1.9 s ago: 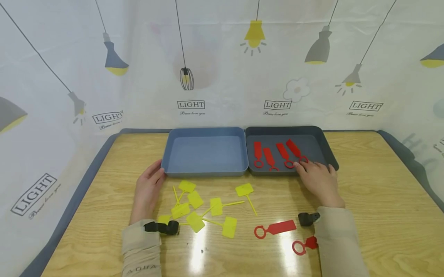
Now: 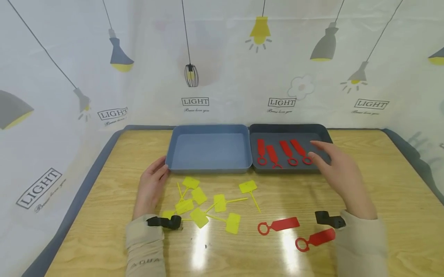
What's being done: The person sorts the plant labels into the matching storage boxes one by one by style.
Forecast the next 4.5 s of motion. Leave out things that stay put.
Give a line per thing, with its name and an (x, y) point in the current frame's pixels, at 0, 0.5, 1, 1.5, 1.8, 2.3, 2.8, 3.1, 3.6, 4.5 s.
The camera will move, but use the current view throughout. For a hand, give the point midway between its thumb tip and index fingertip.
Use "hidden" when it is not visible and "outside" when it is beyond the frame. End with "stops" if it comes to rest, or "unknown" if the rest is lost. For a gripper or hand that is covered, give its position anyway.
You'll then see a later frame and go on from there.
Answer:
red ring-top plant label: (280, 225) (280, 225) (280, 225) (280, 225) (280, 225) (278, 226) (276, 217) (273, 214) (273, 213) (282, 163)
right hand: (306, 149) (303, 166) (294, 182) (284, 197) (287, 208) (286, 219) (284, 213) (277, 206) (281, 208) (289, 168)

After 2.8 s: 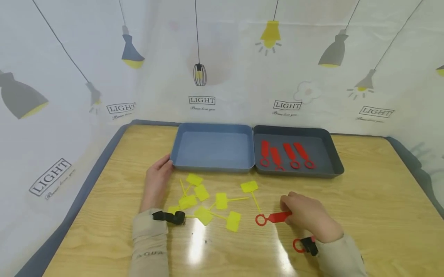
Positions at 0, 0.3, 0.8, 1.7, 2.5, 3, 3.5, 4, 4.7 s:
red ring-top plant label: (276, 218) (273, 214) (273, 213) (285, 165) (314, 138) (319, 148) (317, 155) (313, 154) (313, 153)
right hand: (284, 214) (278, 206) (282, 209) (292, 171) (308, 148) (312, 158) (311, 161) stops

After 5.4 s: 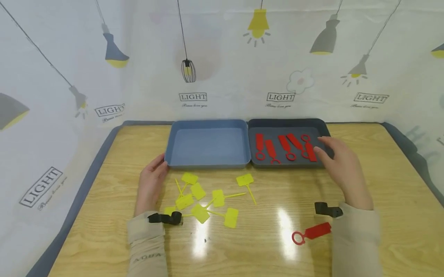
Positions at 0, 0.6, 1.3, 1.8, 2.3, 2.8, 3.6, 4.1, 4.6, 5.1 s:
red ring-top plant label: (312, 232) (312, 232) (312, 232) (312, 232) (313, 231) (312, 227) (309, 199) (313, 162) (299, 135) (285, 131)
right hand: (312, 144) (311, 169) (314, 201) (316, 216) (317, 219) (320, 222) (318, 200) (318, 172) (305, 145) (288, 135)

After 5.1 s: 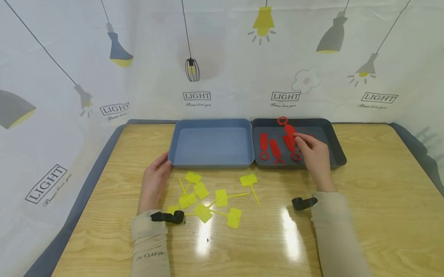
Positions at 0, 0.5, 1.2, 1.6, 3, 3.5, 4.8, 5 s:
red ring-top plant label: (289, 131) (284, 134) (278, 141) (278, 141) (279, 144) stops
right hand: (293, 135) (283, 140) (275, 151) (275, 153) (286, 141) (315, 136) (333, 149) (333, 149)

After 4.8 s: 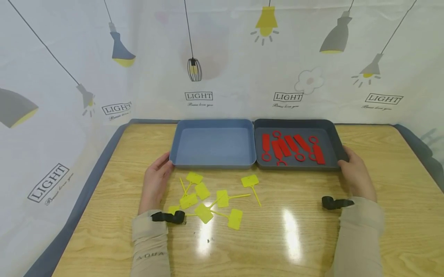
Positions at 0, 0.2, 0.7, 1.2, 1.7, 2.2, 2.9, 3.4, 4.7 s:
yellow T-shaped plant label: (250, 183) (250, 183) (250, 183) (250, 183) (250, 183) (250, 183) (250, 183) (250, 183) (262, 204)
left hand: (174, 155) (173, 156) (174, 155) (167, 154) (159, 153) (173, 156) (236, 169) (251, 177) (257, 197)

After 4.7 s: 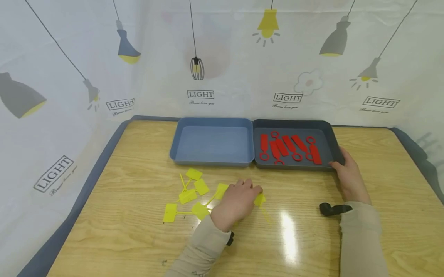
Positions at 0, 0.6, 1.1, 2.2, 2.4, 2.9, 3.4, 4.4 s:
yellow T-shaped plant label: (260, 202) (259, 203) (252, 191) (233, 155) (230, 151) (228, 153) (232, 156) (240, 156)
left hand: (255, 194) (255, 196) (250, 184) (233, 153) (231, 152) (230, 153) (233, 156) (236, 159)

